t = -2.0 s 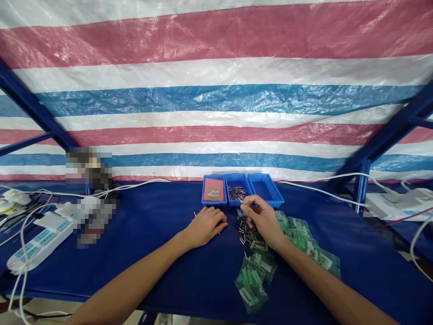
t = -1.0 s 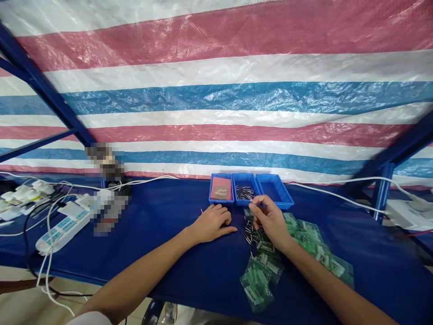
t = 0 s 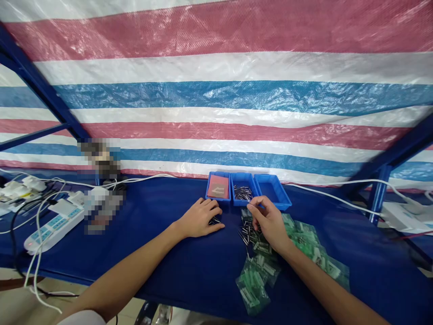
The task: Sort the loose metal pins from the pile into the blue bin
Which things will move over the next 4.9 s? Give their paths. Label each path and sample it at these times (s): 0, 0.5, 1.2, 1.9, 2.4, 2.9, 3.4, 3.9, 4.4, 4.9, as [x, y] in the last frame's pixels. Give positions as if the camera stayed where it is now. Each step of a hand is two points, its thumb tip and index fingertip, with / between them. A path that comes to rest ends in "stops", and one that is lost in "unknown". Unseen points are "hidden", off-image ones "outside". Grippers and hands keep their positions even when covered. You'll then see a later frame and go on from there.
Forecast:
left hand: [225, 227]/[222, 216] [226, 223]/[222, 221] [228, 228]/[225, 222] [227, 227]/[227, 222] [222, 221]/[230, 220] [226, 224]/[221, 222] stops

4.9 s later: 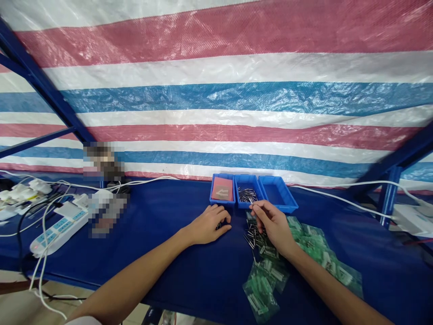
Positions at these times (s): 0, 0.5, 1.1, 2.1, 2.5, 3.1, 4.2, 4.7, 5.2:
small metal pin: [251, 204] [252, 204] [250, 205] [253, 199] [252, 202] [256, 201] [268, 195] [267, 194] [258, 200]
left hand: [231, 226]/[229, 225] [225, 222]/[230, 224] [225, 222]/[229, 224] [227, 222]/[233, 201] [227, 222]/[234, 200] [227, 221]/[235, 199] [228, 221]/[236, 200] [229, 221]/[240, 206] [229, 222]/[231, 222]
right hand: [255, 205]/[250, 208] [255, 205]/[251, 207] [251, 208]/[252, 211] [258, 204]/[254, 206] [255, 206]/[251, 208] [260, 203]/[256, 205] [271, 198]/[267, 201] [271, 199]/[267, 200] [261, 203]/[262, 204]

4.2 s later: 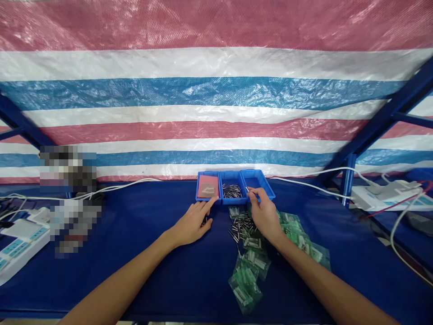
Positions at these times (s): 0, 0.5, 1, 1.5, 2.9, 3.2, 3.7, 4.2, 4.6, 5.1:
small metal pin: [248, 190] [248, 189] [240, 195] [236, 197] [235, 197] [236, 198] [236, 198] [235, 199] [235, 198] hidden
left hand: [212, 219]/[219, 198] [213, 220]/[223, 204] [213, 221]/[215, 220] [214, 220]/[213, 222] [214, 220]/[216, 219] [211, 218]/[216, 219] [213, 221]/[216, 220] [213, 218]/[214, 222] stops
right hand: [251, 192]/[248, 195] [251, 193]/[248, 195] [242, 198]/[243, 199] [239, 198]/[236, 202] [238, 198]/[235, 203] [238, 199]/[235, 203] [237, 199]/[234, 203] [237, 200]/[234, 204] [237, 201]/[234, 203] [236, 201]/[240, 212]

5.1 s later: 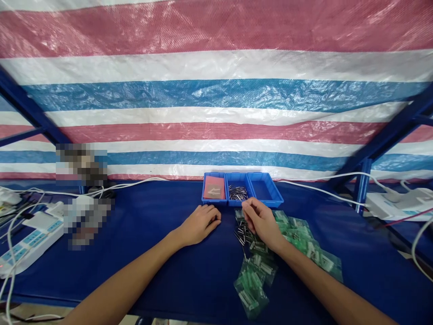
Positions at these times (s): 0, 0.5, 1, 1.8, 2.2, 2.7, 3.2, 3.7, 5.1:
right hand: [242, 202]/[246, 213] [237, 209]/[236, 211] [232, 222]/[238, 224] [234, 221]/[230, 223] [232, 223]/[230, 225] [234, 222]/[231, 225] [234, 221]/[235, 223] stops

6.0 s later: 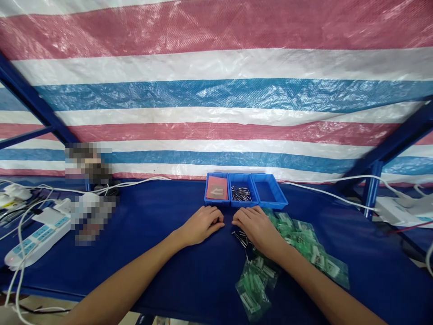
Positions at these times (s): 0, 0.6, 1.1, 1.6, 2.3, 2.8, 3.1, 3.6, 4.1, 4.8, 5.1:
small metal pin: hidden hidden hidden hidden hidden hidden hidden hidden [234, 209] [245, 204] [242, 203]
right hand: [235, 219]/[237, 226] [236, 218]/[237, 224] [235, 219]/[236, 225] [234, 221]/[237, 226] [234, 222]/[237, 226] [240, 217]/[235, 217] [242, 213]/[239, 217] [242, 214]/[242, 217] [243, 212]/[243, 217] [248, 202]/[242, 205] [246, 204]/[240, 204]

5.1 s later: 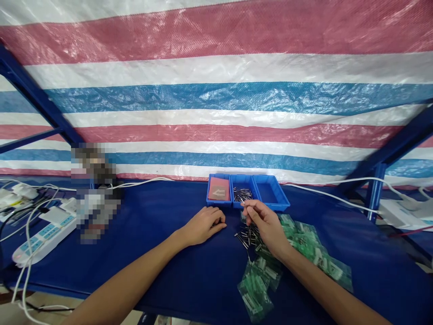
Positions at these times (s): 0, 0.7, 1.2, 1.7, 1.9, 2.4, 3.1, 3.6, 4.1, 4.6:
small metal pin: [244, 203] [244, 206] [241, 207] [245, 204] [245, 203] [246, 202] [248, 201] [250, 200] stops

